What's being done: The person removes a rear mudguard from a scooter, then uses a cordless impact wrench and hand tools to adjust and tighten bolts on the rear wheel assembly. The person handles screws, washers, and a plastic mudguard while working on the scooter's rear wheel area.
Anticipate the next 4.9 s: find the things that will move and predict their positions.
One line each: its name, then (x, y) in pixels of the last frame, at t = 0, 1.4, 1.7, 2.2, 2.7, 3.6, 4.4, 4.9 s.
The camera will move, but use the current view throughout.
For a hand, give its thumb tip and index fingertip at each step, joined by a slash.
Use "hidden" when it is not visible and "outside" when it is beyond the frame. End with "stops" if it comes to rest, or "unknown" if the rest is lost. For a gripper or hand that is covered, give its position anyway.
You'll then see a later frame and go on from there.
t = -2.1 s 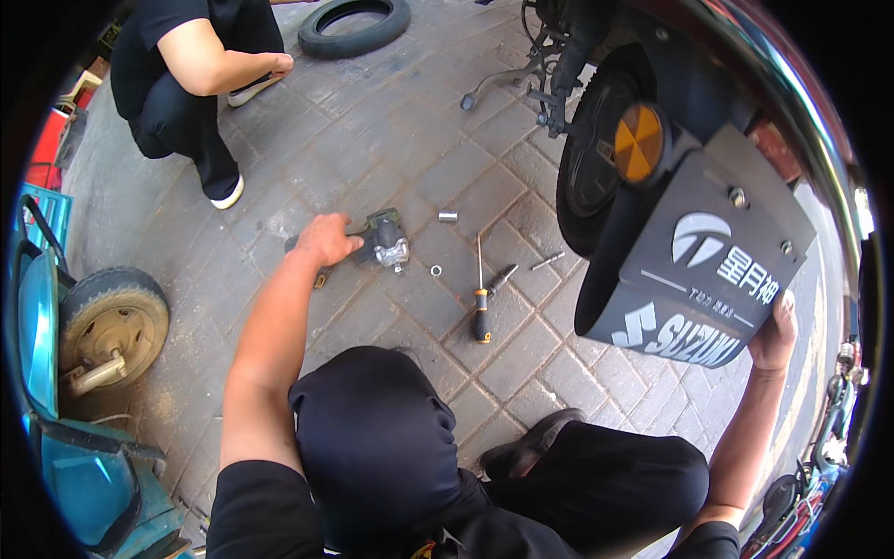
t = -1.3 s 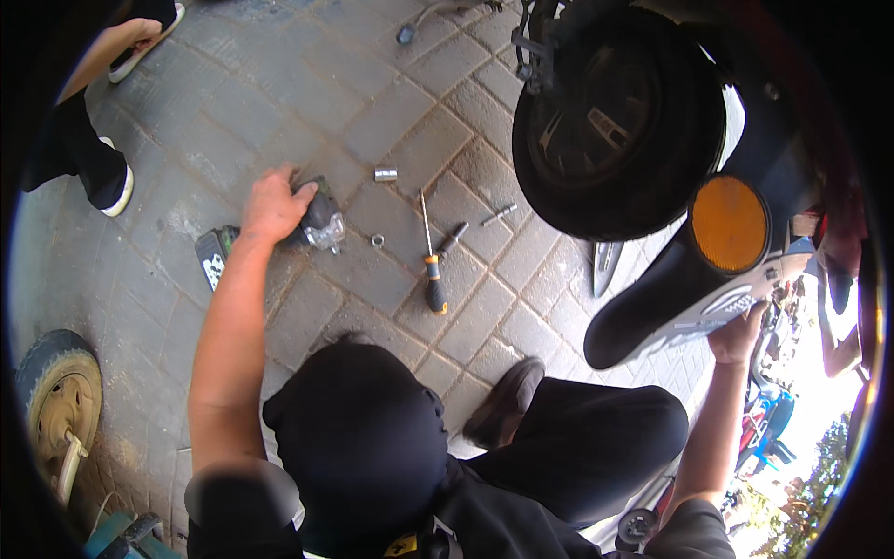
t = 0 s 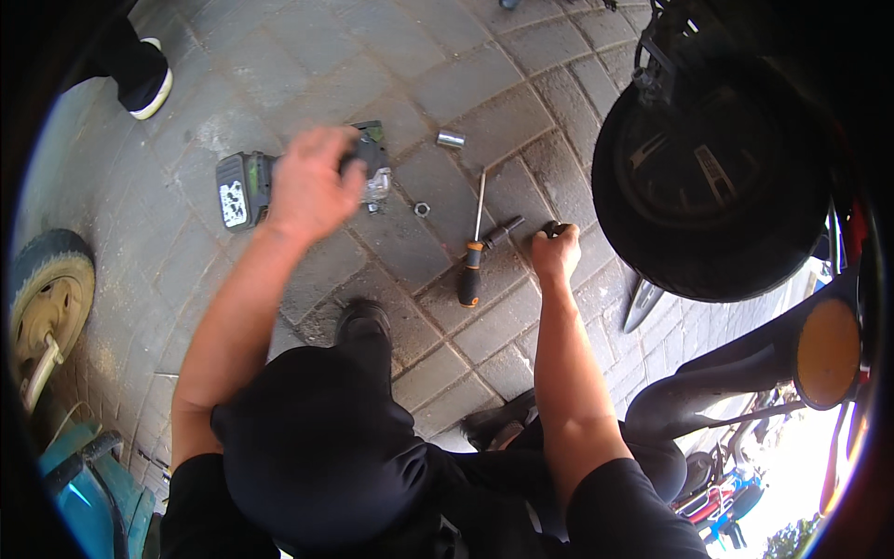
cordless impact wrench: (300, 179) (300, 179) (300, 179) (309, 169) (318, 204) (323, 185) (348, 167) (356, 120)
dark socket adapter: (503, 231) (511, 233) (504, 228) (491, 238) (468, 213) (448, 134) (472, 116) (477, 76)
slim steel socket extension: (555, 229) (560, 231) (545, 230) (536, 229) (526, 225) (540, 162) (560, 146) (567, 103)
black and orange screwdriver: (474, 247) (428, 213) (408, 210) stops
left hand: (356, 168)/(353, 137) (516, 246)/(510, 230) (513, 241)/(509, 220) (333, 180)/(322, 146) (338, 195)/(333, 189) (351, 160)/(361, 163) (369, 137)/(376, 142) (372, 99)/(380, 107)
right hand: (546, 234)/(558, 232) (547, 227)/(547, 230) (529, 226)/(523, 226) (540, 227)/(535, 229) (526, 221)/(518, 222) (534, 157)/(533, 152) (548, 148)/(545, 138) (547, 104)/(532, 102)

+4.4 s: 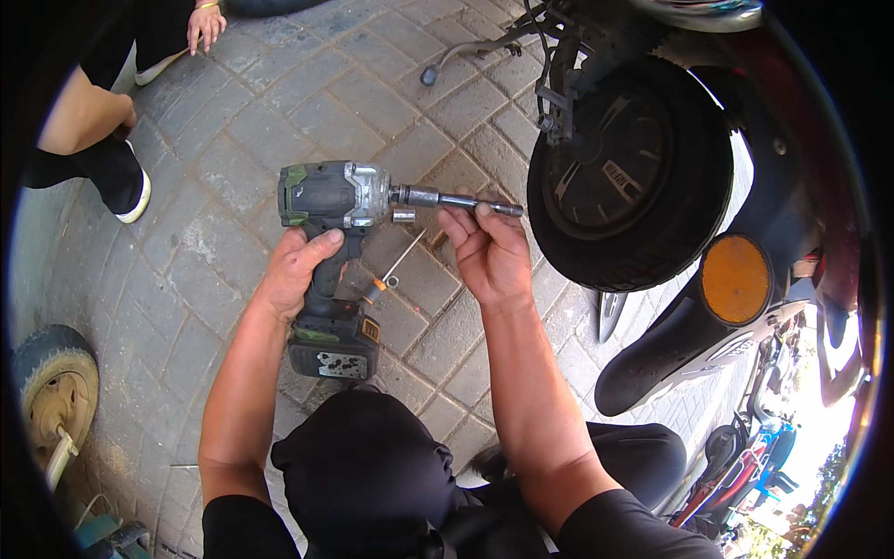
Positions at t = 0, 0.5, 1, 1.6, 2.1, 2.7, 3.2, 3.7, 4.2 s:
cordless impact wrench: (331, 259) (328, 224) (365, 140) (358, 152) (361, 157) (359, 158) (388, 151) (365, 223) (422, 365)
dark socket adapter: (415, 196) (412, 161) (453, 75) hidden hidden (484, 70) (464, 84) (396, 130) hidden
slim steel socket extension: (485, 205) (482, 171) (514, 92) (529, 88) (525, 85) (519, 83) (518, 95) (451, 111) hidden
left hand: (339, 230)/(344, 232) (335, 198)/(342, 202) (379, 98)/(375, 122) (402, 68)/(400, 79) (427, 84)/(397, 65) (411, 88)/(387, 76) (417, 123)/(403, 124) (369, 178)/(361, 188) (417, 301)/(420, 300)
right hand: (481, 206)/(476, 199) (472, 170)/(460, 171) (506, 295)/(498, 294) (511, 298)/(504, 298) (495, 308)/(490, 308) (491, 310)/(486, 309) (494, 312)/(487, 314) (483, 307)/(480, 305) (429, 326)/(415, 310)

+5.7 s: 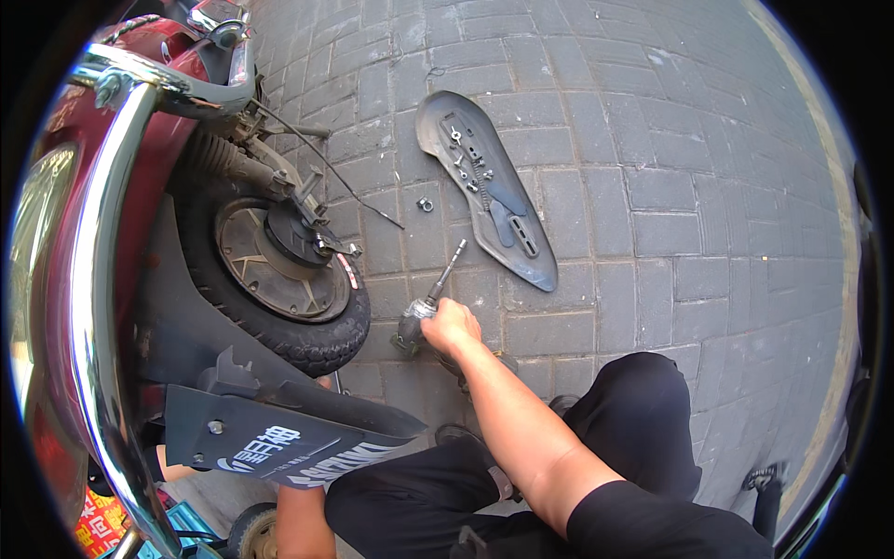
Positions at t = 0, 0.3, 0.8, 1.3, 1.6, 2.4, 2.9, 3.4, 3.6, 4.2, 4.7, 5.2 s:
cordless impact wrench: (433, 338) (442, 343) (442, 343) (442, 343) (442, 343) (442, 343) (442, 343) (452, 350) (449, 350) (476, 341) (475, 292) (530, 224)
dark socket adapter: (437, 288) (436, 289) (435, 290) (435, 290) (435, 290) (435, 290) (435, 290) (435, 292) (430, 298) (415, 321) (424, 268) (438, 195)
slim steel socket extension: (455, 257) (454, 254) (454, 254) (454, 254) (454, 254) (454, 254) (454, 254) (453, 260) (457, 258) (397, 279) (367, 255) (395, 199)
left hand: (314, 398)/(302, 386) (334, 399)/(321, 384) (343, 439)/(325, 428) (398, 455)/(379, 434) (495, 373)/(478, 354) (481, 292)/(457, 282) (441, 312)/(439, 308) (421, 300)/(412, 300) (450, 289)/(440, 292) (407, 302)/(400, 314) (365, 253)/(370, 265) (331, 237)/(339, 236)
right hand: (432, 323)/(440, 313) (390, 286)/(401, 279) (446, 266)/(447, 264) (481, 195)/(482, 193) (502, 172)/(495, 160) (482, 186)/(480, 185) (474, 216)/(479, 212) (440, 363)/(451, 336) (450, 363)/(451, 327) (489, 356)/(470, 339) (448, 321)/(446, 280) (501, 236)/(493, 226)

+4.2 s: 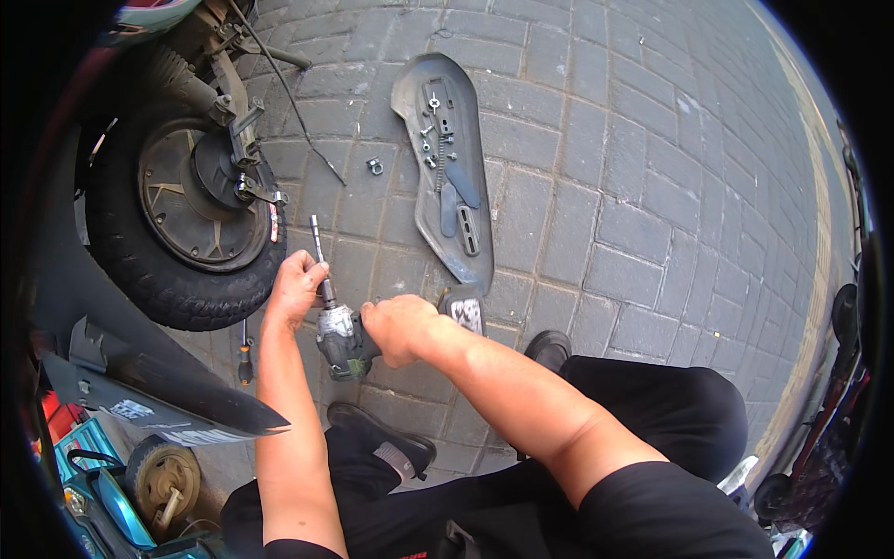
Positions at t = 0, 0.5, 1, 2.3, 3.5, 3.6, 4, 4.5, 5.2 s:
cordless impact wrench: (380, 333) (386, 281) (462, 229) (433, 134) (418, 120) (421, 122) (416, 126) (416, 112) (456, 118)
dark socket adapter: (327, 289) (347, 237) (380, 163) (323, 103) (310, 90) (311, 91) (310, 92) (302, 89) (377, 74)
slim steel socket extension: (317, 240) (284, 209) (322, 157) (277, 122) (268, 112) (271, 112) (269, 113) (264, 113) (313, 88)
left hand: (326, 266)/(315, 277) (291, 205)/(292, 220) (262, 178)/(271, 179) (242, 138)/(252, 120) (249, 130)/(255, 119) (248, 126)/(254, 115) (244, 127)/(250, 116) (244, 124)/(253, 112) (310, 116)/(319, 115)
right hand: (394, 347)/(380, 323) (356, 301)/(367, 256) (437, 227)/(433, 213) (384, 138)/(387, 139) (378, 107)/(380, 113) (379, 109)/(381, 116) (376, 110)/(376, 116) (377, 104)/(376, 104) (442, 106)/(424, 103)

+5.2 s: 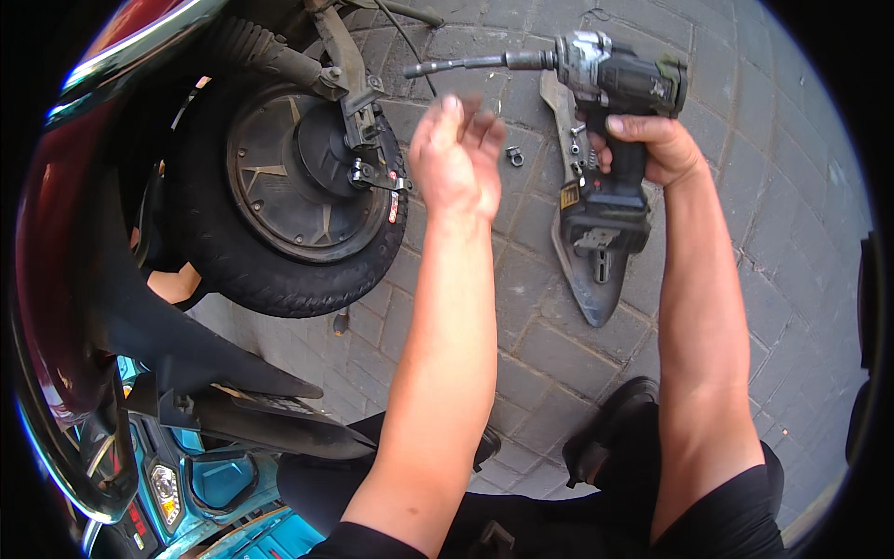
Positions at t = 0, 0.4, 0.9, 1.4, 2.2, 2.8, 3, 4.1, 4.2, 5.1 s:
cordless impact wrench: (622, 147) (550, 316) (508, 348) stops
dark socket adapter: (528, 60) (494, 247) (454, 317) stops
slim steel socket extension: (447, 64) (445, 238) (426, 317) stops
steel axle nut: (514, 157) (514, 157) (514, 157) (478, 144) (378, 130) (382, 129) stops
scooter wheel with black tire: (296, 182) (296, 182) (296, 182) (290, 176) (287, 181) (287, 180) (292, 177) (314, 184) (310, 210) (325, 244)
left hand: (444, 100)/(455, 98) (387, 286)/(394, 295) (412, 313)/(418, 309) (290, 294)/(244, 293) (293, 267)/(243, 282) (321, 279)/(266, 289) (344, 280)/(282, 293) (313, 244)/(271, 279) (315, 246)/(277, 282) (291, 275)/(251, 303)
right hand: (605, 123)/(582, 109) (536, 304)/(528, 299) (514, 239)/(530, 227) (478, 152)/(481, 137) (380, 142)/(375, 116) (373, 140)/(406, 142) (405, 194)/(414, 180) (321, 186)/(284, 158) (266, 198)/(223, 184) (204, 201)/(187, 212)

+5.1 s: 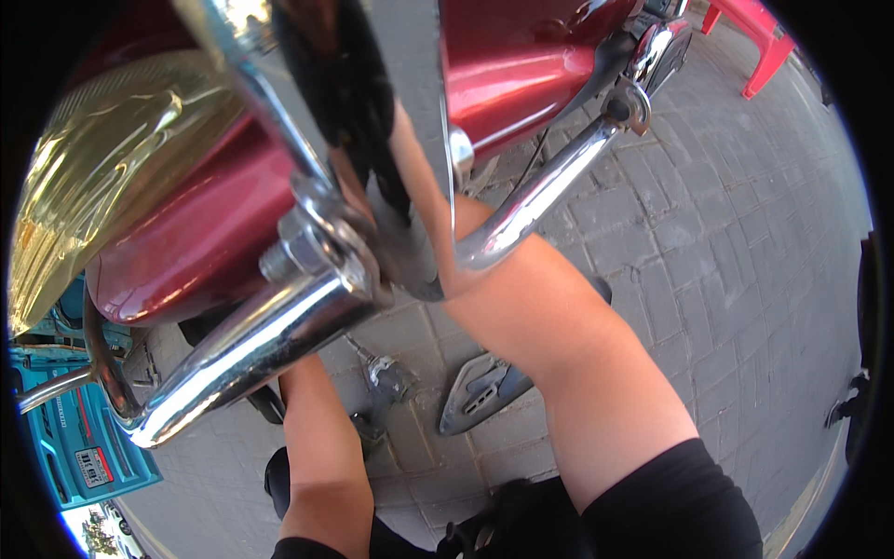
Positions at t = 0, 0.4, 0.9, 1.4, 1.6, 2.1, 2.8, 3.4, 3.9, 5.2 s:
scooter wheel with black tire: (350, 274) (347, 287) (366, 264) (362, 272) (360, 275) (355, 285) (353, 288) (345, 285) (347, 266) (353, 223)
left hand: (307, 255)/(260, 236) (314, 243)/(269, 226) (333, 250)/(290, 239) (290, 230)/(287, 223) (301, 246)/(288, 234) (309, 245)/(272, 233) (317, 255)/(265, 236) (313, 270)/(276, 249) (309, 244)/(265, 226) (312, 251)/(264, 247)
right hand: (316, 163)/(294, 145) (326, 187)/(304, 167) (377, 153)/(354, 130) (326, 137)/(308, 115) (294, 150)/(278, 133) (304, 127)/(291, 109) (313, 146)/(302, 129) (276, 243)/(267, 231) (282, 221)/(268, 203) (478, 389)/(475, 362)

